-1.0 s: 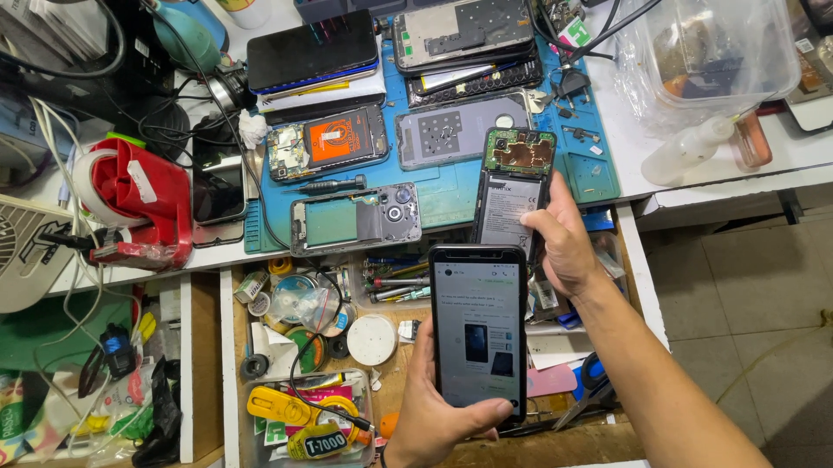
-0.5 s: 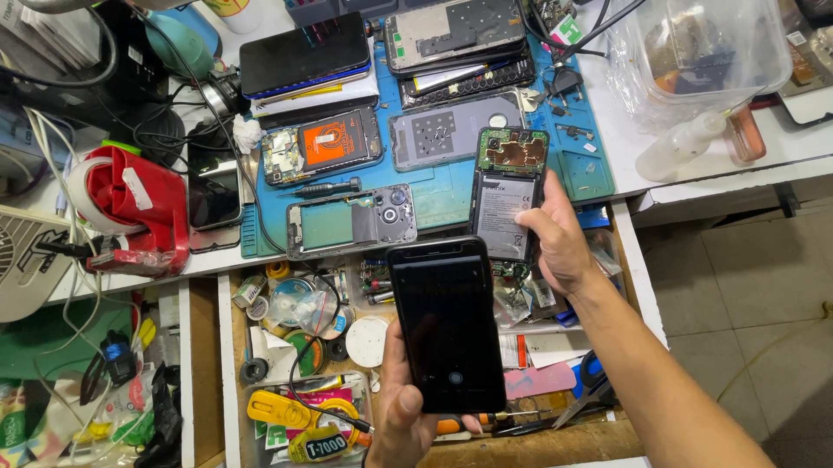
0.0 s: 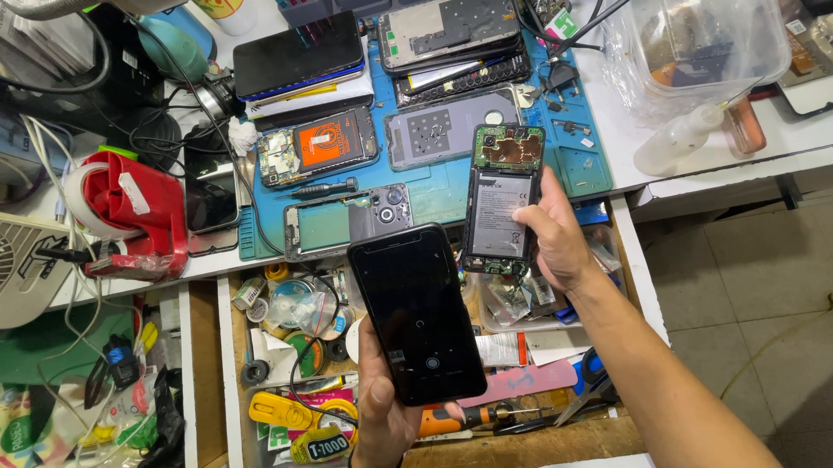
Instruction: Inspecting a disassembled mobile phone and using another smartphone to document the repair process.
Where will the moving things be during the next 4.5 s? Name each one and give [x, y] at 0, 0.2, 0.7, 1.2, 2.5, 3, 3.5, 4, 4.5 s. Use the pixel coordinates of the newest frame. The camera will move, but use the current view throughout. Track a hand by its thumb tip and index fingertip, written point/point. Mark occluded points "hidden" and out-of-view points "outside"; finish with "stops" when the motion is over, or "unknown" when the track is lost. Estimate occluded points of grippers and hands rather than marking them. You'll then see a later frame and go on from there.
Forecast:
black smartphone: [416, 315] [421, 313] [445, 318] [457, 324] [457, 323] [493, 333] [498, 335] [487, 329] [469, 307]
left hand: [384, 379]/[391, 299] [390, 375]/[395, 297] [415, 373]/[428, 302] [451, 381]/[444, 313] [451, 380]/[441, 311] [483, 383]/[475, 321] [487, 384]/[480, 321] [487, 376]/[467, 316] [449, 344]/[457, 297]
right hand: [516, 209]/[511, 160] [516, 208]/[509, 160] [514, 208]/[511, 156] [524, 202]/[516, 156] [533, 188]/[511, 158] [532, 190]/[511, 154] [531, 190]/[510, 161] [533, 191]/[514, 153] [519, 200]/[511, 153]

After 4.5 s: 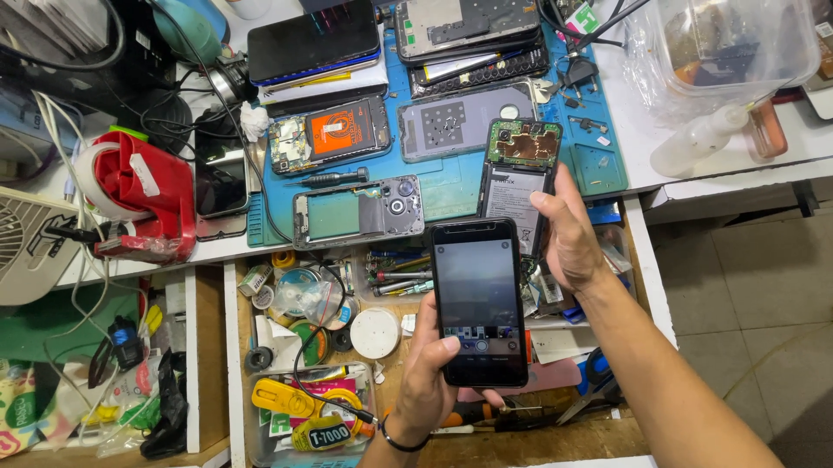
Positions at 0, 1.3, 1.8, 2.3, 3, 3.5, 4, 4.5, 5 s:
black smartphone: [479, 303] [486, 298] [490, 297] [492, 297] [495, 296] [498, 299] [511, 338] [504, 362] [499, 359]
left hand: [458, 339]/[467, 292] [518, 341]/[474, 280] [463, 331]/[477, 280] [461, 330]/[478, 279] [460, 333]/[479, 279] [460, 337]/[486, 283] [487, 397]/[495, 317] [472, 426]/[478, 331] [474, 399]/[473, 330]
right hand: [535, 196]/[527, 149] [520, 209]/[526, 147] [523, 205]/[524, 149] [525, 204]/[526, 147] [527, 202]/[530, 147] [529, 202]/[525, 148] [570, 175]/[523, 151] [576, 171]/[520, 151] [577, 171]/[522, 149]

